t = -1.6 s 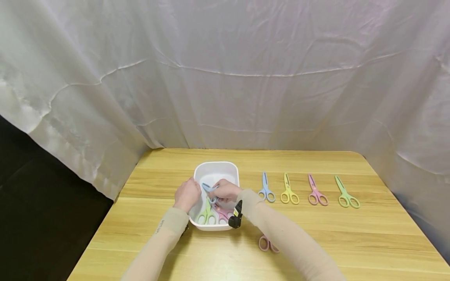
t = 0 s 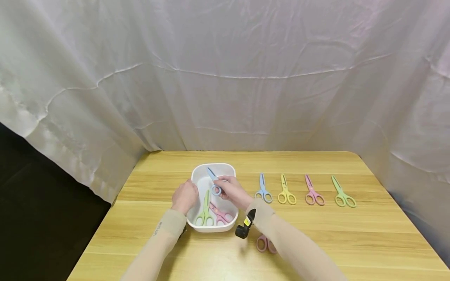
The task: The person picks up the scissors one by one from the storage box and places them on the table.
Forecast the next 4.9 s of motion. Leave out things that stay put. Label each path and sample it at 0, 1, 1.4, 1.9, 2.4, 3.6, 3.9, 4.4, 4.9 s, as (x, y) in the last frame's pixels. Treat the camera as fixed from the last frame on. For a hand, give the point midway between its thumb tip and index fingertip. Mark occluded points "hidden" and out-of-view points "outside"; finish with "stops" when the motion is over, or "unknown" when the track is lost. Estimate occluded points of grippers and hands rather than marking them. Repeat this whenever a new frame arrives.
blue scissors: (216, 180) (239, 182) (249, 186) (259, 194) (266, 200) (285, 208) (290, 212) (292, 220) (294, 223)
right hand: (215, 183) (236, 183) (247, 186) (257, 192) (263, 197) (284, 204) (289, 208) (292, 214) (293, 218)

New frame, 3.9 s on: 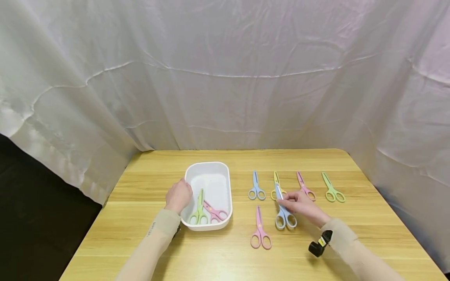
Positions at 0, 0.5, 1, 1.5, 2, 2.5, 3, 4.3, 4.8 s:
blue scissors: (283, 208) (285, 216) (287, 219) (287, 223) stops
right hand: (281, 204) (285, 210) (285, 214) (285, 217) (287, 218) (287, 219) (286, 220) (287, 219) (286, 207)

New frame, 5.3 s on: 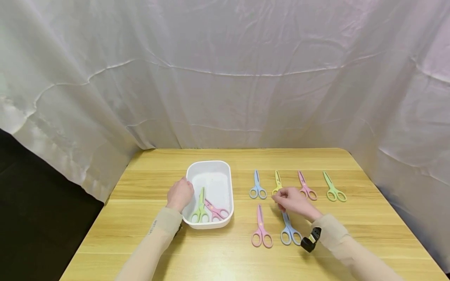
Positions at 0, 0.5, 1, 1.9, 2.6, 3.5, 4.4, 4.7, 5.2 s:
right hand: (277, 201) (264, 198) (246, 195) (211, 200) (203, 205) (196, 211) stops

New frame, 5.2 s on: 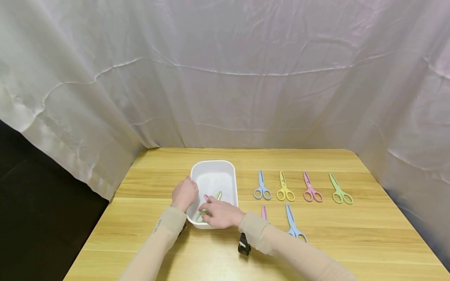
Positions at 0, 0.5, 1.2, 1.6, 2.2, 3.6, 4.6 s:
light green scissors: (211, 206) (212, 205) (212, 205) (213, 205) (214, 203) (214, 193) (214, 193)
right hand: (201, 213) (201, 214) (204, 214) (205, 210) (208, 200) (216, 185) (214, 187)

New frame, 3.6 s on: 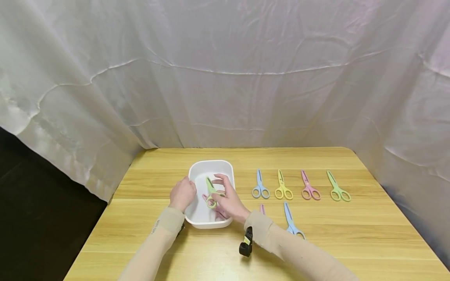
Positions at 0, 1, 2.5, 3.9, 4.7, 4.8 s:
light green scissors: (212, 193) (212, 193) (222, 190) (265, 188) (287, 191) (290, 191)
right hand: (214, 184) (212, 186) (222, 185) (266, 183) (286, 186) (288, 187)

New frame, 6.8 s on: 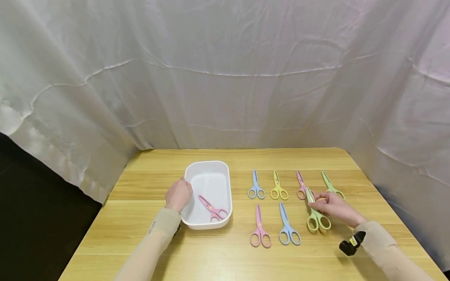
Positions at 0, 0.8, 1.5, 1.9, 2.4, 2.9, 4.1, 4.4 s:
light green scissors: (314, 211) (315, 217) (315, 221) (315, 222) (315, 222) (315, 222) stops
right hand: (311, 204) (315, 211) (314, 217) (314, 216) (313, 218) (314, 218) (315, 217) (310, 207)

